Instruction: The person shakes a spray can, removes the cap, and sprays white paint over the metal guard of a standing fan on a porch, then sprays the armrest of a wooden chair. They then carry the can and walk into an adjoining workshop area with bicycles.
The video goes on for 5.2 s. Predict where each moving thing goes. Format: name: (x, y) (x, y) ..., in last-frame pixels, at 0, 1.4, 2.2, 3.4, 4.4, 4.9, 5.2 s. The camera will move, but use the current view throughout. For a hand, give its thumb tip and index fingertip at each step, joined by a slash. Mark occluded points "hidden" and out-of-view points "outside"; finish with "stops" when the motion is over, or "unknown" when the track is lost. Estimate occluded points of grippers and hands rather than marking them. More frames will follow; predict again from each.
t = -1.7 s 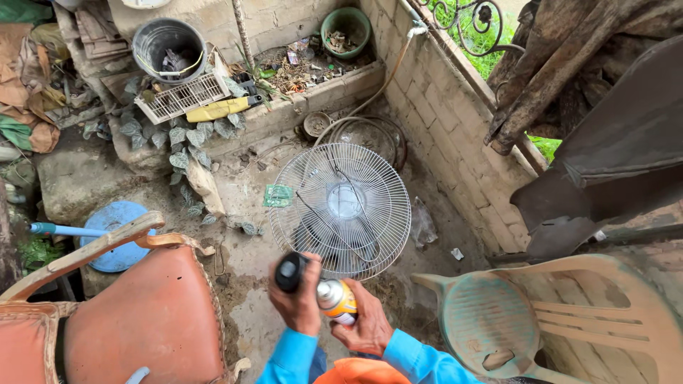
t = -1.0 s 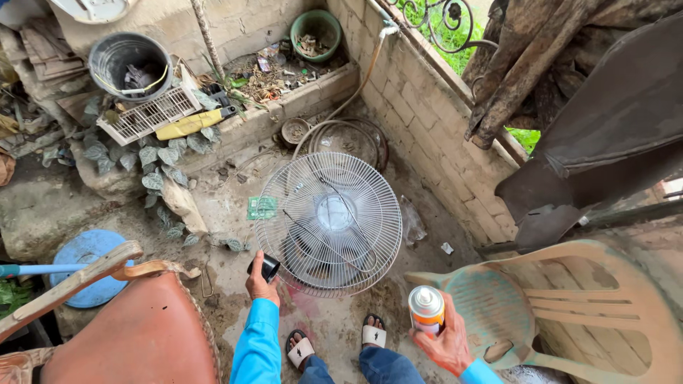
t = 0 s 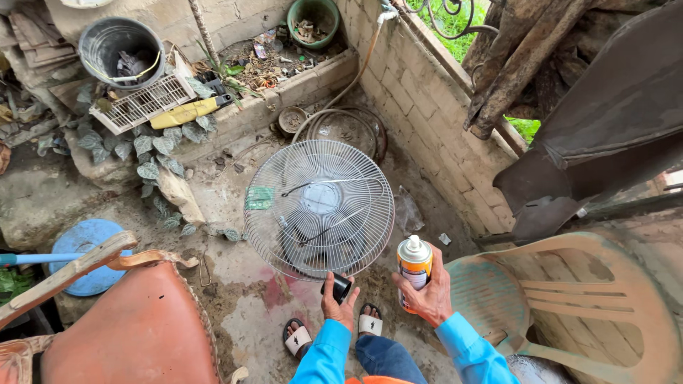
orange and white spray can: (414, 269) (407, 238) (412, 231) (375, 262) (341, 266) (337, 271) (298, 287)
black spray can cap: (337, 288) (336, 274) (339, 272) (305, 290) (267, 312) (246, 321) (236, 324)
left hand: (326, 264)/(331, 260) (363, 275)/(343, 261) (367, 270)/(345, 258) (333, 290)/(312, 275) (295, 313)/(276, 296) (274, 324)/(255, 305) (264, 328)/(246, 308)
right hand: (395, 275)/(417, 244) (393, 232)/(405, 198) (396, 225)/(410, 193) (362, 257)/(373, 222) (330, 268)/(338, 234) (328, 268)/(338, 237) (290, 292)/(298, 257)

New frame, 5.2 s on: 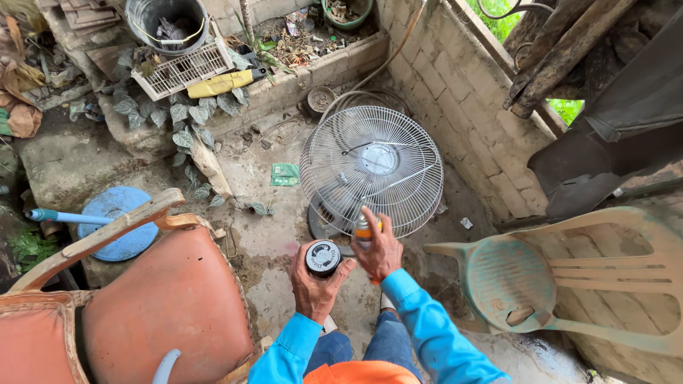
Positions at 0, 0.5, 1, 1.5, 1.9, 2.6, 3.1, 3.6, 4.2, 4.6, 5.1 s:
orange and white spray can: (365, 237) (374, 228) (396, 237) (432, 206) (448, 192) (419, 173) (425, 169) (401, 163) (384, 160) (355, 175) (355, 171)
black spray can cap: (322, 258) (315, 258) (331, 245) (382, 227) (407, 221) (368, 202) (357, 198) (332, 200) (310, 201) (304, 199) (301, 195)
left hand: (351, 262)/(329, 245) (345, 262)/(323, 246) (360, 249)/(340, 232) (408, 226)/(387, 220) (430, 218)/(408, 211) (394, 200)/(374, 191) (381, 197)/(364, 186) (357, 198)/(339, 187) (335, 201)/(319, 189) (328, 199)/(313, 188) (325, 196)/(311, 184)
right hand: (355, 242)/(366, 208) (361, 229)/(374, 195) (380, 238)/(396, 205) (418, 211)/(431, 177) (436, 200)/(444, 165) (407, 172)/(420, 138) (411, 169)/(424, 133) (388, 161)/(402, 125) (372, 159)/(388, 122) (342, 179)/(355, 141) (343, 173)/(357, 136)

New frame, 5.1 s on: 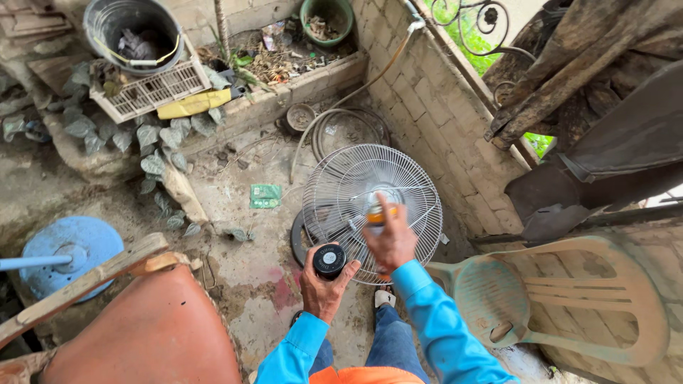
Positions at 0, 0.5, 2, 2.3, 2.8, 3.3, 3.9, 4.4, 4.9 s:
orange and white spray can: (378, 228) (409, 222) (462, 214) (465, 210) (461, 236) (465, 236) (439, 253) (432, 249) (432, 243)
black spray can cap: (329, 260) (337, 260) (454, 259) (453, 260) (451, 260) (450, 264) (456, 269) (449, 284) (443, 289)
left hand: (356, 263)/(336, 247) (364, 262)/(345, 246) (479, 261)/(454, 247) (479, 261)/(453, 247) (476, 262)/(450, 248) (475, 264)/(449, 250) (483, 270)/(452, 252) (475, 284)/(443, 264) (468, 289)/(436, 266)
right hand: (365, 230)/(380, 194) (395, 218)/(416, 185) (456, 225)/(449, 194) (454, 217)/(456, 186) (452, 241)/(452, 207) (452, 238)/(457, 205) (433, 262)/(431, 229) (423, 257)/(428, 223) (420, 250)/(427, 215)

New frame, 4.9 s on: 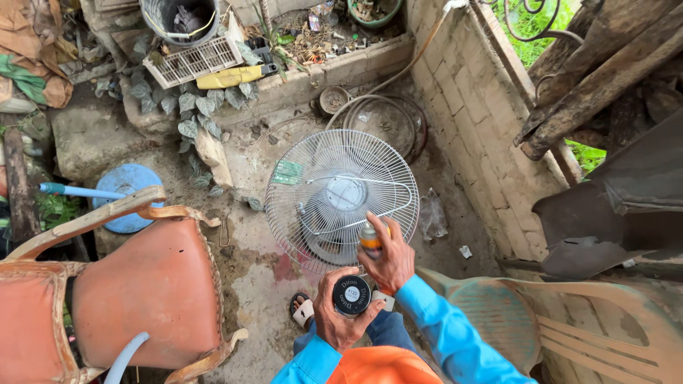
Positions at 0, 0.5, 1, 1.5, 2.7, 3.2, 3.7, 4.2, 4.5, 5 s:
orange and white spray can: (371, 245) (373, 200) (435, 219) (431, 229) (428, 210) (356, 204) (376, 243) (402, 272) (410, 288) (401, 281)
black spray can cap: (351, 295) (355, 286) (378, 278) (383, 277) (355, 272) (324, 276) (306, 293) (299, 296) (300, 309) (314, 347)
left hand: (381, 302)/(352, 269) (385, 292)/(356, 262) (408, 287)/(380, 255) (414, 285)/(387, 254) (386, 277)/(355, 250) (355, 280)/(323, 253) (335, 295)/(307, 273) (328, 298)/(304, 276) (328, 319)/(307, 290) (342, 358)/(323, 328)
right hand: (359, 250)/(370, 213) (361, 214)/(362, 173) (420, 220)/(433, 184) (418, 234)/(425, 198) (414, 213)/(422, 175) (344, 213)/(343, 171) (360, 240)/(376, 203) (387, 265)/(411, 235) (400, 274)/(436, 258) (397, 260)/(439, 251)

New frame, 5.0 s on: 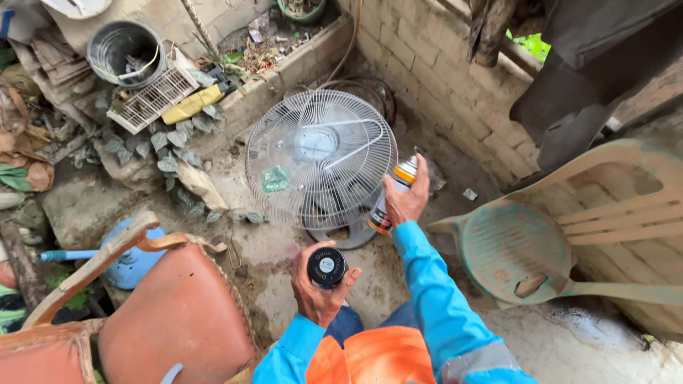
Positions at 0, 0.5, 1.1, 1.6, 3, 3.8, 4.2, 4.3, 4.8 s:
orange and white spray can: (396, 192) (339, 232) (365, 171) (343, 248) (463, 301) (415, 316) (407, 319) (397, 320) (335, 363)
black spray can cap: (326, 267) (329, 293) (304, 282) (296, 271) (430, 255) (379, 273) (373, 290) (362, 296) (296, 356)
left hand: (357, 269)/(329, 246) (361, 292)/(329, 268) (337, 280)/(307, 258) (326, 270)/(303, 253) (454, 262)/(439, 246) (392, 275)/(385, 262) (396, 290)/(380, 279) (381, 294)/(365, 283) (307, 346)/(298, 336)
right hand: (385, 173)/(421, 148) (324, 236)/(341, 200) (349, 163)/(367, 125) (333, 254)/(336, 212) (439, 311)/(456, 230) (400, 333)/(413, 253) (390, 338)/(391, 256) (380, 340)/(374, 259) outside/(294, 311)

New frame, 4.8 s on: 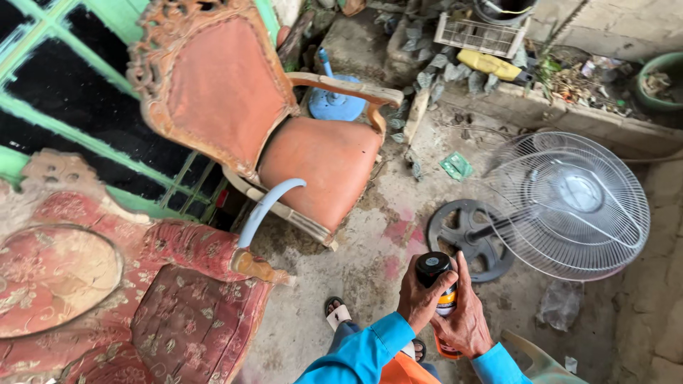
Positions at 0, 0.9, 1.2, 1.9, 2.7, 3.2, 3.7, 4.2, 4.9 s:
orange and white spray can: (446, 302) (374, 279) (379, 282) (401, 290) (419, 302) (416, 301) (374, 283) (357, 269) (375, 268)
black spray can cap: (432, 269) (363, 250) (369, 253) (390, 256) (411, 266) (406, 267) (373, 262) (358, 242) (380, 238)
left hand: (453, 274)/(441, 262) (365, 238)/(371, 239) (373, 242)/(378, 248) (406, 253)/(394, 241) (430, 266)/(421, 257) (427, 271)/(417, 256) (369, 232)/(376, 244) (372, 233)/(372, 236) (394, 236)/(394, 230)
right hand: (422, 305)/(464, 251) (358, 285)/(382, 237) (363, 288)/(390, 238) (379, 294)/(420, 236) (400, 306)/(448, 246) (400, 310)/(436, 244) (358, 292)/(380, 230) (345, 273)/(368, 229) (356, 268)/(392, 228)

